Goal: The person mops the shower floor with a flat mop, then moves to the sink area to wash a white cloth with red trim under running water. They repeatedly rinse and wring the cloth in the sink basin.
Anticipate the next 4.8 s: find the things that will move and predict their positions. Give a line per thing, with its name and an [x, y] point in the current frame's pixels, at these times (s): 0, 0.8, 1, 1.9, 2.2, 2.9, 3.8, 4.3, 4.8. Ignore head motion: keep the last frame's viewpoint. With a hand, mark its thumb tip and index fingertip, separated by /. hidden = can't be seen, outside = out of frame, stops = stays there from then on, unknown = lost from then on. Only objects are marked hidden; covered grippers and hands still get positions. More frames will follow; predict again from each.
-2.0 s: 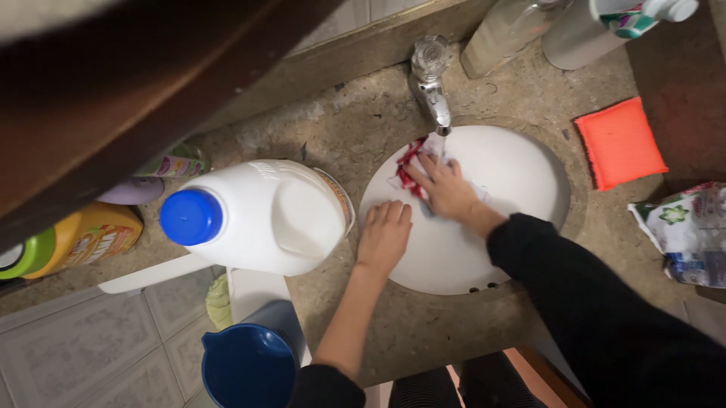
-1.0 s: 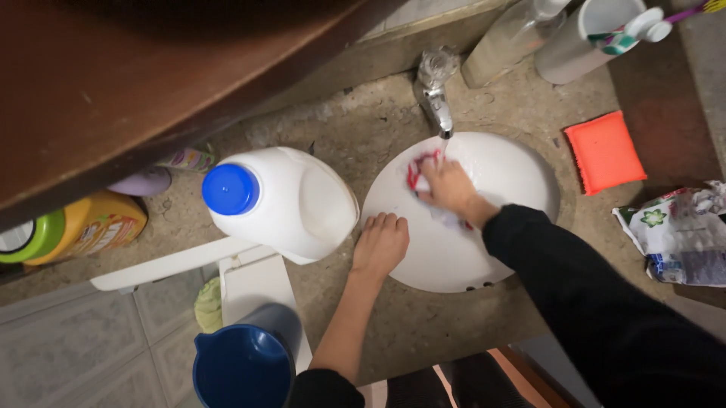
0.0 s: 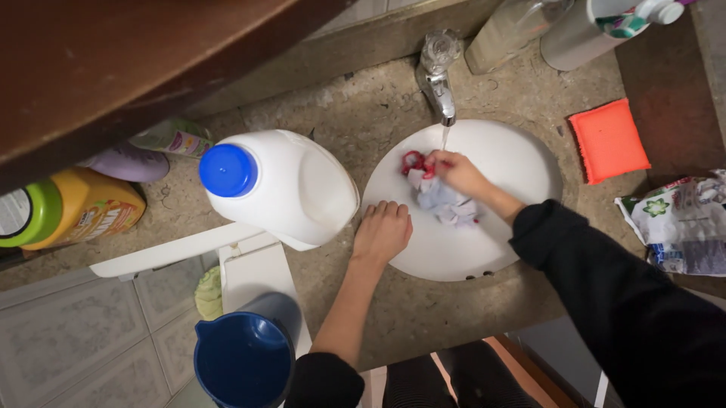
white cloth with red trim: [438, 190] [445, 174] [445, 171] [440, 173] [437, 166] [430, 183] [445, 180] [434, 187] [433, 183]
right hand: [431, 166]/[423, 164] [449, 166]/[447, 174] [462, 150]/[469, 151] [461, 164]/[450, 149] [438, 182]/[446, 169] [428, 236]/[411, 222] [429, 223]/[410, 196] [425, 190]/[418, 167] [430, 195]/[424, 169]

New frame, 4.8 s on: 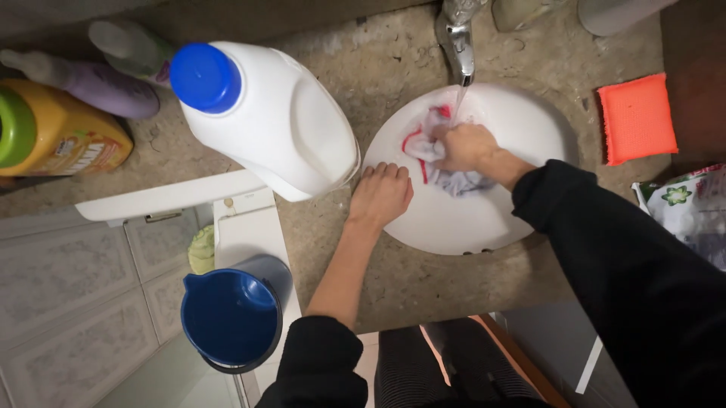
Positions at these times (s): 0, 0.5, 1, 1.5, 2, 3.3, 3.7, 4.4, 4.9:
white cloth with red trim: [440, 153] [427, 211] [442, 139] [433, 147] [450, 150] [445, 141] [465, 136] [444, 138] [444, 149]
left hand: [409, 183]/[400, 180] [396, 173]/[395, 165] [393, 175]/[396, 172] [396, 179]/[396, 176] [396, 179]/[396, 177] [458, 132]/[436, 121] [466, 86]/[458, 111] [403, 118]/[394, 122] [439, 177]/[432, 148]
right hand: [436, 165]/[432, 138] [415, 217]/[406, 193] [432, 189]/[425, 144] [431, 177]/[437, 149] [425, 160]/[436, 140] [484, 143]/[483, 135] [462, 165]/[474, 98] [482, 114]/[489, 107] [465, 155]/[463, 129]

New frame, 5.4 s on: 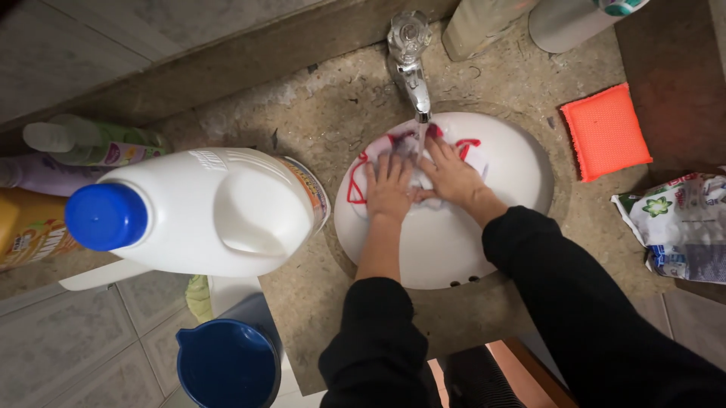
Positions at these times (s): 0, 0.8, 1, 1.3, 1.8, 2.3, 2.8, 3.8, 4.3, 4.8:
white cloth with red trim: [416, 170] [413, 192] [421, 210] [424, 214] [424, 207] [421, 202] [413, 159] [420, 166] [418, 160] [412, 191]
left hand: [416, 188]/[408, 161] [402, 184]/[401, 182] [410, 200]/[408, 201] [414, 211]/[414, 208] [419, 210]/[411, 199] [417, 209]/[407, 192] [412, 172]/[404, 156] [404, 176]/[396, 147] [444, 181]/[396, 133] [428, 198]/[421, 168]
right hand: [417, 201]/[420, 157] [418, 187]/[419, 175] [429, 201]/[429, 195] [432, 210]/[432, 204] [434, 200]/[428, 191] [423, 209]/[425, 188] [414, 183]/[410, 136] [419, 162]/[417, 136] [421, 149]/[425, 123] [425, 168]/[395, 143]

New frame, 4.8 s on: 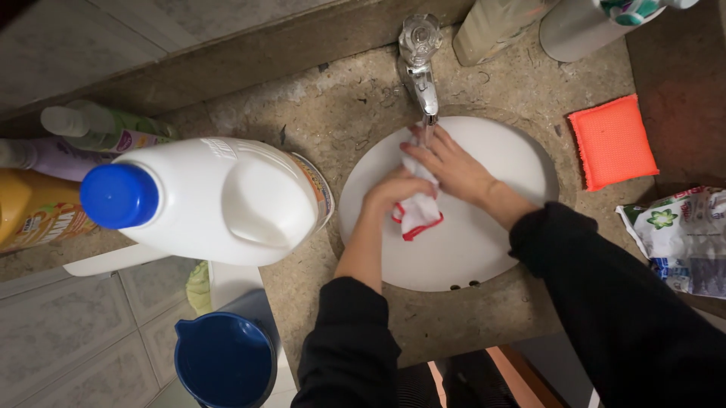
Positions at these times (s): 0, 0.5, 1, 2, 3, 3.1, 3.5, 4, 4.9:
white cloth with red trim: [417, 193] [422, 170] [431, 151] [432, 158] [418, 167] [420, 169] [416, 175] [426, 166] [430, 173]
left hand: [433, 200]/[427, 170] [428, 177]/[420, 163] [429, 164]/[421, 133] [393, 128]/[403, 128] [404, 155]/[399, 159] [409, 155]/[395, 150] [437, 161]/[412, 160] [426, 148]/[406, 153] [399, 139]/[407, 146]
right hand: [431, 170]/[403, 144] [432, 178]/[433, 164] [430, 173]/[437, 157] [430, 187]/[429, 141] [415, 135]/[425, 130] [413, 133]/[427, 129] [415, 147]/[418, 147] [439, 126]/[434, 146] [442, 135]/[453, 135]

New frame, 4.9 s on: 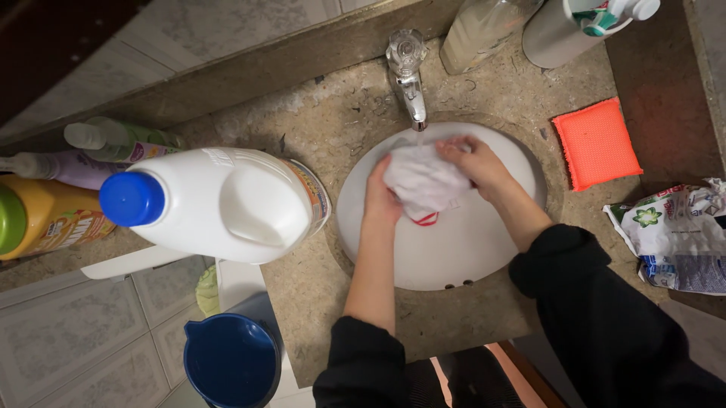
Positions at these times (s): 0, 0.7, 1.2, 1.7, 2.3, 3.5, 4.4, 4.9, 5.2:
white cloth with red trim: [424, 179] [419, 168] [428, 175] [422, 175] [411, 173] [435, 188] [434, 222] [440, 233] [443, 213]
left hand: [393, 148]/[402, 153] [388, 156]/[389, 157] [391, 160]/[401, 179] [371, 169]/[361, 167] [386, 185]/[368, 162] [384, 200]/[368, 187] [359, 179]/[346, 164] [346, 184]/[335, 157] [342, 185]/[268, 154]
right hand: [435, 142]/[447, 141] [449, 130]/[451, 127] [470, 131]/[470, 130] [477, 138]/[474, 126] [438, 174]/[445, 132] [490, 178]/[491, 160] [520, 176]/[527, 155] [525, 199]/[532, 175] [538, 185]/[549, 158]

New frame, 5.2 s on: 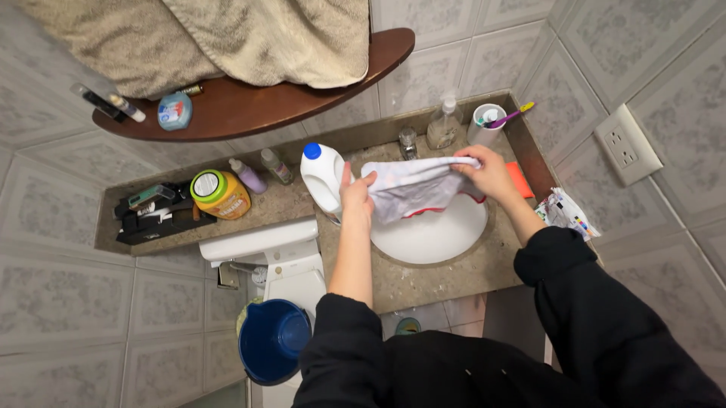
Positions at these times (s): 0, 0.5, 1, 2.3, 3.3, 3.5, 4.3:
white cloth with red trim: [420, 187] [434, 186] [432, 189] [426, 198] [418, 205] [420, 203] [415, 193]
left hand: [377, 175]/[345, 165] [406, 192]/[391, 181] [436, 182]/[427, 182] [430, 218]/[417, 200] [419, 212]/[413, 203] [415, 208]/[409, 194] [404, 182]/[401, 192]
right hand: [453, 167]/[455, 157] [464, 155]/[468, 148] [433, 175]/[432, 175] [440, 202]/[451, 178] [413, 213]/[420, 210] [414, 210]/[420, 201] [412, 180]/[418, 183]

